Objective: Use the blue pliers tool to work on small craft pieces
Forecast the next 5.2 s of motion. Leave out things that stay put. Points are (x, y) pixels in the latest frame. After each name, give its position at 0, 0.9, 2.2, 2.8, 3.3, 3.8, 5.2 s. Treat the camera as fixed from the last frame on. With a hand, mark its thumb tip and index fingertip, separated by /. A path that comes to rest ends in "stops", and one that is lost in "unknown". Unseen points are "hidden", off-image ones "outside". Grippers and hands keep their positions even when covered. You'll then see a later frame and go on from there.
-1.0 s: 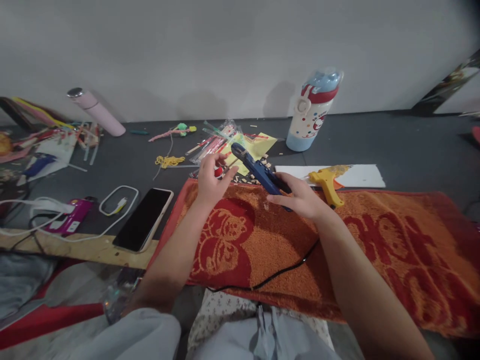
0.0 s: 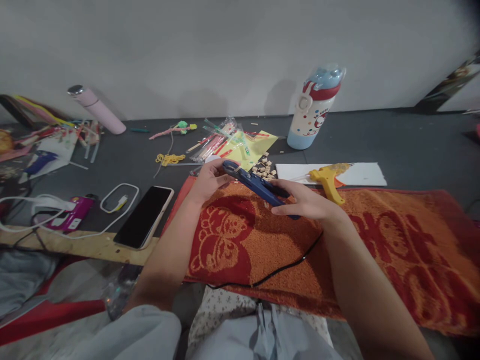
blue pliers tool: (254, 183) (257, 176) (255, 174) (255, 174) (254, 173) (256, 162) (246, 167)
left hand: (237, 176)/(237, 168) (240, 167)/(238, 175) (237, 165)/(237, 169) (237, 166)/(240, 170) (237, 166)/(239, 170) (255, 177)/(249, 176) (260, 182)/(258, 174)
right hand: (269, 211)/(262, 185) (266, 203)/(266, 180) (268, 198)/(266, 186) (267, 198)/(264, 182) (267, 196)/(265, 183) (261, 187)/(261, 174) (252, 193)/(249, 177)

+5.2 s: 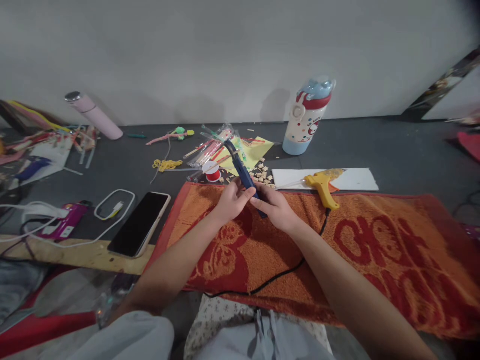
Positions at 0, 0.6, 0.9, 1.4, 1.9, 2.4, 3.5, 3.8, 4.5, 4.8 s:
blue pliers tool: (243, 173) (246, 173) (247, 176) (248, 179) stops
left hand: (257, 188)/(255, 180) (257, 184)/(257, 182) (233, 173)/(231, 168) (228, 169)/(229, 170) (231, 173)/(228, 177) (233, 168)/(230, 180) (227, 170)/(231, 178) stops

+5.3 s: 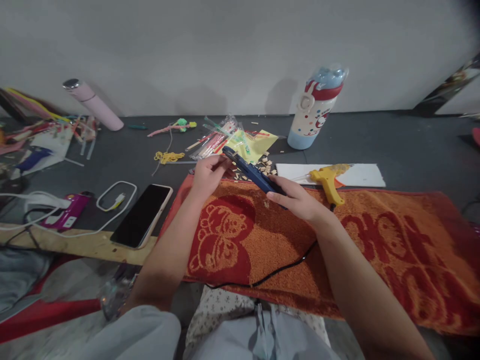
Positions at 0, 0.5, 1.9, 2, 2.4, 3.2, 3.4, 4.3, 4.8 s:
blue pliers tool: (252, 172) (252, 172) (252, 172) (252, 172) (252, 172) (253, 174) (253, 173) (255, 170) (260, 162)
right hand: (266, 193)/(261, 183) (265, 192)/(260, 183) (264, 194)/(260, 181) (264, 194)/(259, 181) (264, 194)/(259, 181) (266, 194)/(261, 180) (266, 194)/(261, 179) (272, 181)/(275, 194) (275, 176)/(269, 189)

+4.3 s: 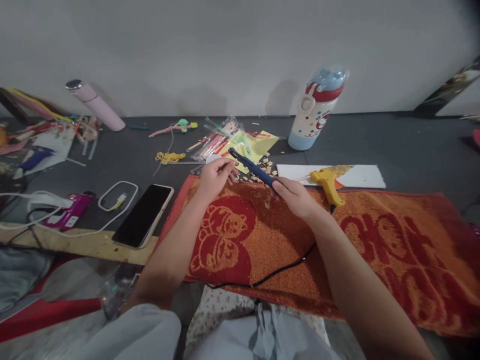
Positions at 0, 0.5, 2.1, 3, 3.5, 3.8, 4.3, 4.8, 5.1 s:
blue pliers tool: (257, 171) (261, 163) (251, 169) (246, 175) (247, 174) (248, 175) (247, 176) (247, 175) (252, 166)
small thin wooden stick: (227, 165) (228, 161) (224, 156) (224, 166) (224, 165) (225, 166) (226, 169) (226, 168) (233, 157)
left hand: (238, 161)/(238, 166) (236, 161)/(234, 164) (225, 156)/(230, 160) (226, 169)/(232, 171) (225, 168)/(226, 175) (226, 168)/(224, 176) (227, 170)/(228, 178) (227, 171)/(226, 180) (223, 159)/(223, 162)
right hand: (273, 181)/(276, 195) (276, 177)/(270, 190) (260, 189)/(260, 177) (258, 196)/(257, 180) (259, 194)/(257, 181) (260, 193)/(257, 183) (259, 194)/(256, 182) (259, 192)/(256, 184) (263, 184)/(260, 180)

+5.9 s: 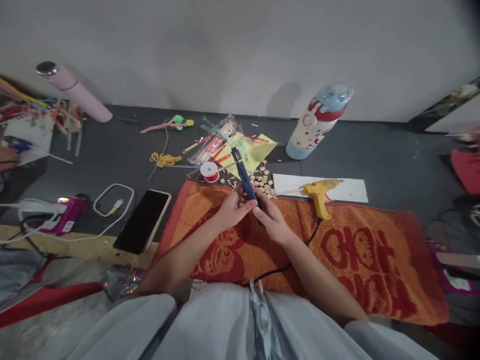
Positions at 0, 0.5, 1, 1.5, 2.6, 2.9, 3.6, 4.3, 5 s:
left hand: (259, 202)/(258, 186) (246, 191)/(245, 192) (223, 175)/(227, 174) (221, 178)/(228, 176) (224, 176)/(226, 177) (248, 194)/(242, 189) (256, 198)/(254, 190) (257, 196)/(254, 190) (230, 178)/(226, 167)

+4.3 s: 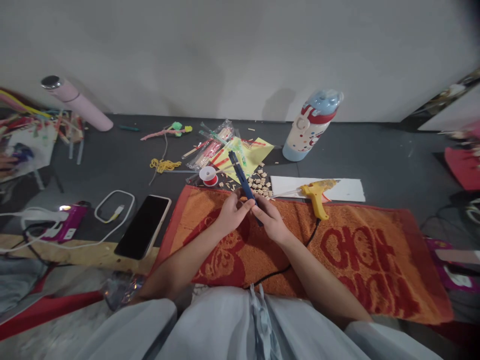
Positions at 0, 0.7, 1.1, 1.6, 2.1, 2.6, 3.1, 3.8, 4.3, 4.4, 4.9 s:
blue pliers tool: (244, 182) (244, 191) (243, 196) (242, 197) (245, 194) stops
left hand: (255, 198)/(253, 192) (228, 181)/(224, 171) (226, 188)/(227, 179) (228, 189)/(225, 183) (228, 186)/(225, 193) (229, 188)/(226, 191) (225, 185)/(228, 185) (224, 186)/(228, 186) (226, 186)/(225, 194) (226, 186)/(224, 195) (230, 187)/(228, 193)
right hand: (252, 206)/(245, 192) (255, 214)/(253, 195) (256, 220)/(249, 198) (256, 221)/(250, 200) (255, 220)/(255, 197) (255, 223)/(254, 197) (258, 217)/(254, 197) stops

